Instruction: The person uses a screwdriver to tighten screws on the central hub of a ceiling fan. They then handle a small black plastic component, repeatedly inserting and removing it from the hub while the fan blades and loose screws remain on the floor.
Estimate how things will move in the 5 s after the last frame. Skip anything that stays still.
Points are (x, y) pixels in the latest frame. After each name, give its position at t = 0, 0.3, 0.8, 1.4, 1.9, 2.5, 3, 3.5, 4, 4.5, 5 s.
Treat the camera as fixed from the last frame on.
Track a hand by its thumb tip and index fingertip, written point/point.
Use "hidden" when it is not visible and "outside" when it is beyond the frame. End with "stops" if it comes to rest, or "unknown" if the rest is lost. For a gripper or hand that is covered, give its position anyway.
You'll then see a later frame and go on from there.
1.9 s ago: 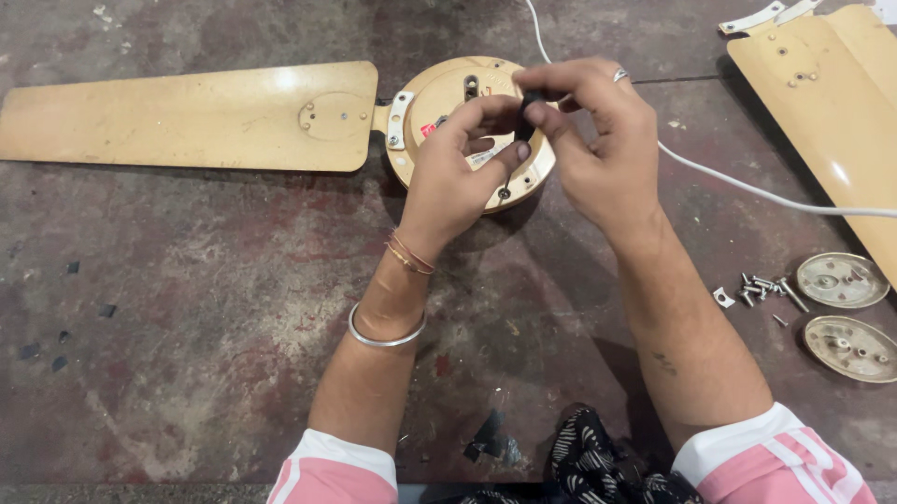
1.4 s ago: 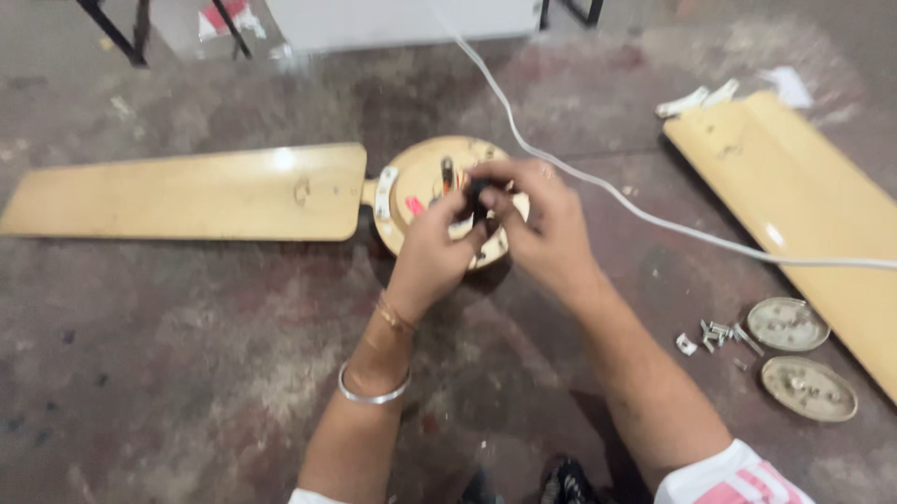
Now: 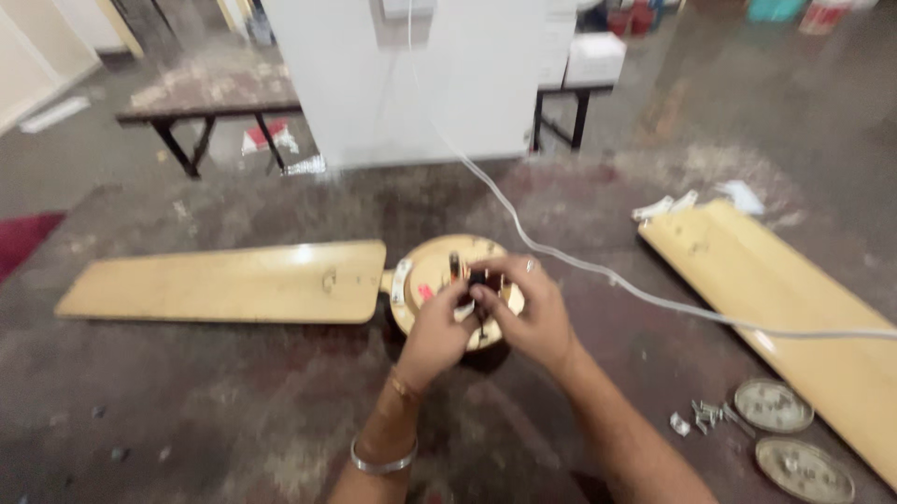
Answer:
black-handled screwdriver: (478, 290) (477, 271) (473, 281) (477, 280) (477, 287) (473, 296) stops
left hand: (486, 308)/(486, 285) (482, 292)/(483, 271) (480, 307)/(486, 282) (477, 304)/(476, 280) stops

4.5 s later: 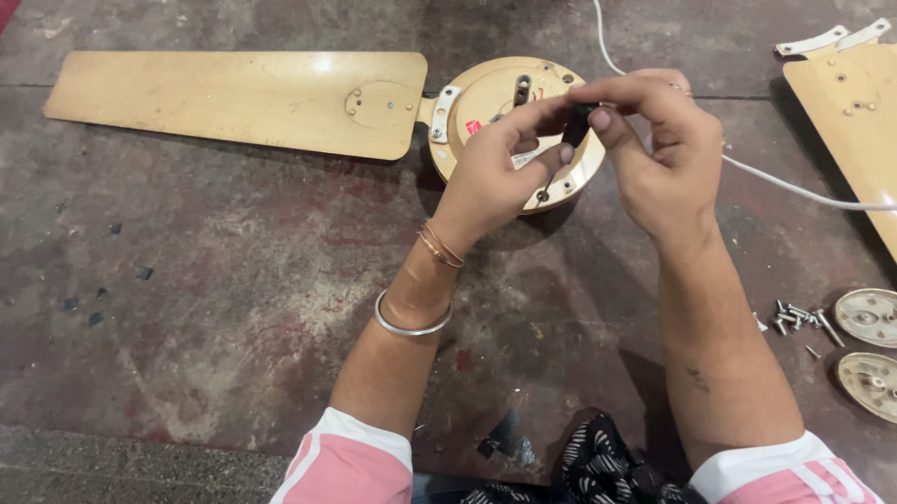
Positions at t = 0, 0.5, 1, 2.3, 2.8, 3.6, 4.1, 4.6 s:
right hand: (596, 116)/(585, 95) (596, 115)/(598, 90) (592, 117)/(587, 99) (576, 121)/(596, 95) (586, 107)/(598, 87) (588, 99)/(596, 78) (597, 109)/(603, 85) (600, 117)/(610, 92)

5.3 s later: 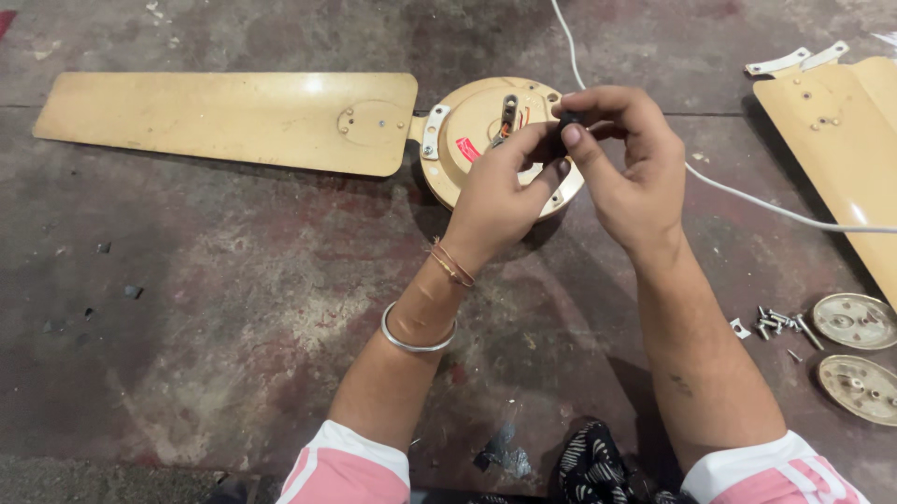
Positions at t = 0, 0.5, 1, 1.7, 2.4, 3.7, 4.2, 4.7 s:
right hand: (569, 126)/(576, 98) (572, 129)/(581, 112) (571, 137)/(571, 118) (554, 146)/(569, 109) (574, 135)/(570, 106) (574, 132)/(571, 109) (570, 141)/(570, 114) (564, 143)/(569, 114)

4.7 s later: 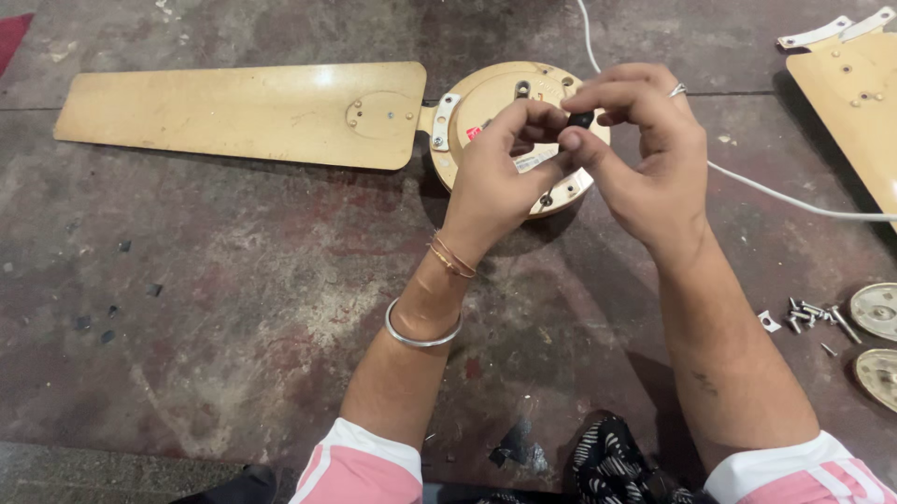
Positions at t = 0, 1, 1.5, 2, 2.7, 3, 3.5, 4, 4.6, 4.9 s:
black-handled screwdriver: (573, 133) (578, 143) (569, 137) (570, 140) (577, 137) (579, 142) (571, 150) stops
left hand: (570, 155)/(568, 119) (579, 165)/(576, 120) (574, 158)/(570, 117) (559, 160)/(556, 133) (576, 165)/(573, 108) (563, 162)/(562, 124) (569, 174)/(565, 135) (574, 164)/(568, 124) (580, 171)/(572, 121) (574, 166)/(578, 124)
right hand: (574, 133)/(579, 102) (581, 123)/(581, 104) (565, 130)/(560, 98) (556, 139)/(552, 117) (591, 122)/(580, 97) (578, 129)/(586, 100) (567, 138)/(584, 109) (573, 126)/(591, 98) (586, 132)/(595, 108) (575, 135)/(588, 111)

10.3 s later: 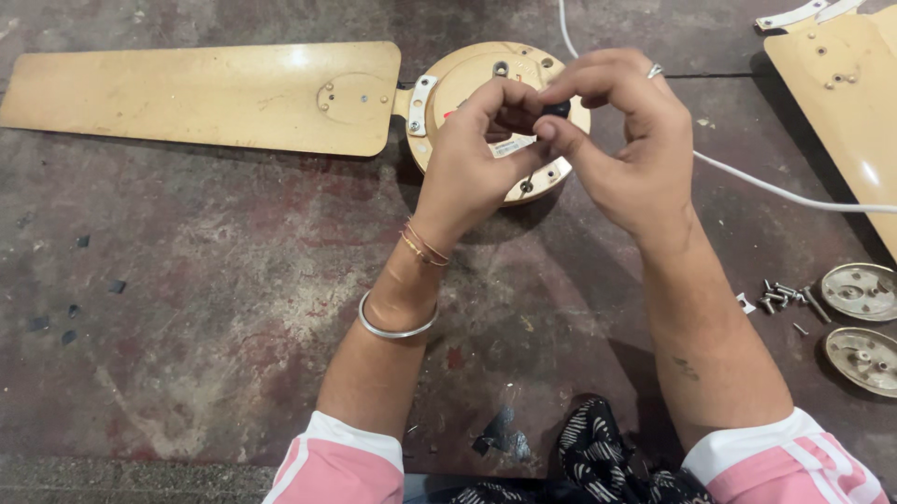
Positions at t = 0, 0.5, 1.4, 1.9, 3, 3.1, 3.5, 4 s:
right hand: (544, 119)/(556, 95) (547, 121)/(551, 94) (564, 105)/(550, 83) (550, 123)/(547, 93) (569, 106)/(562, 83) (573, 108)/(566, 83) (562, 102)/(555, 79) (568, 99)/(562, 84)

